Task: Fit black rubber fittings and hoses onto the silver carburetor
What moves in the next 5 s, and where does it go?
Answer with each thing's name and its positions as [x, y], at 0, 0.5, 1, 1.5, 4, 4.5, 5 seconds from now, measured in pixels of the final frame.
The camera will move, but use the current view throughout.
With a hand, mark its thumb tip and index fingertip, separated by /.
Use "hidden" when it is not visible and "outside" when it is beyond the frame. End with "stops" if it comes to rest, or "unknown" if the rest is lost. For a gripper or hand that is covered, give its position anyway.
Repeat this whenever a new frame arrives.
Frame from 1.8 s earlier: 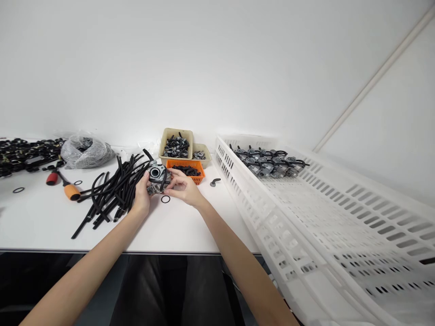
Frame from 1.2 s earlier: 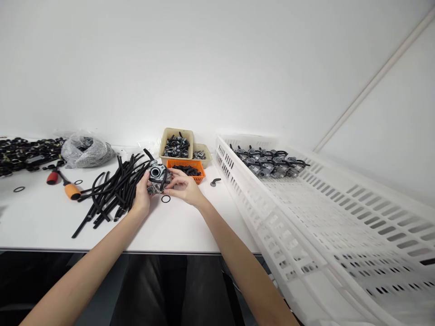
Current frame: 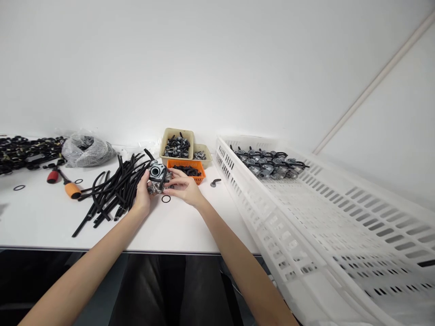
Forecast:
right hand: [165, 193]/[164, 186] [162, 195]/[164, 188] [162, 195]/[165, 189] [165, 195]/[166, 191] [170, 185]/[172, 185] stops

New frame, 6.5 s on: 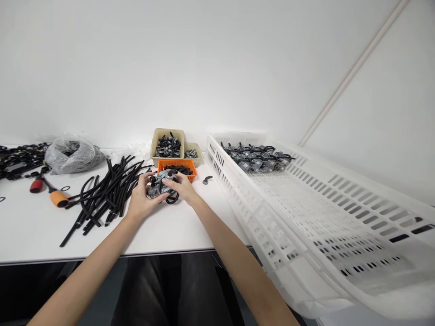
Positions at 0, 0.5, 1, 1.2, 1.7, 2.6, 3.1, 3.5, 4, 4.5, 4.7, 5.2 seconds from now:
silver carburetor with black hoses: [162, 186] [171, 183] [168, 180] [164, 177] [162, 177] [159, 188] stops
left hand: [166, 192]/[155, 174] [167, 191]/[158, 174] [161, 183]/[153, 186] [154, 179]/[149, 185] [150, 177]/[150, 178] [153, 181]/[156, 173] [156, 186]/[159, 175] [156, 187]/[156, 174] stops
right hand: [162, 180]/[163, 174] [176, 166]/[171, 170] [179, 163]/[170, 171] [173, 168]/[168, 170] [169, 171]/[169, 167] [162, 176]/[160, 175] [160, 179]/[158, 180] [161, 181]/[158, 179] [161, 184]/[157, 176] stops

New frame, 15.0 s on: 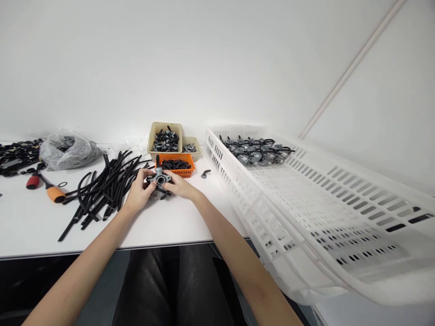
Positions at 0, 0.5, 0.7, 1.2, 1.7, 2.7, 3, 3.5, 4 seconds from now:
silver carburetor with black hoses: [160, 183] [160, 183] [160, 184] [159, 183] [160, 183] [161, 184] [163, 183] [184, 162] [166, 178]
left hand: [156, 180]/[153, 175] [157, 180]/[153, 175] [157, 180]/[154, 174] [157, 179]/[153, 174] [156, 179]/[153, 174] [157, 179]/[153, 173] [157, 177]/[154, 169] [158, 177]/[157, 167] [170, 191]/[158, 163]
right hand: [161, 185]/[157, 170] [159, 184]/[157, 171] [159, 185]/[157, 171] [163, 181]/[158, 171] [163, 180]/[156, 173] [158, 181]/[156, 173] [160, 175]/[159, 170] [197, 152]/[185, 152] [171, 164]/[165, 166]

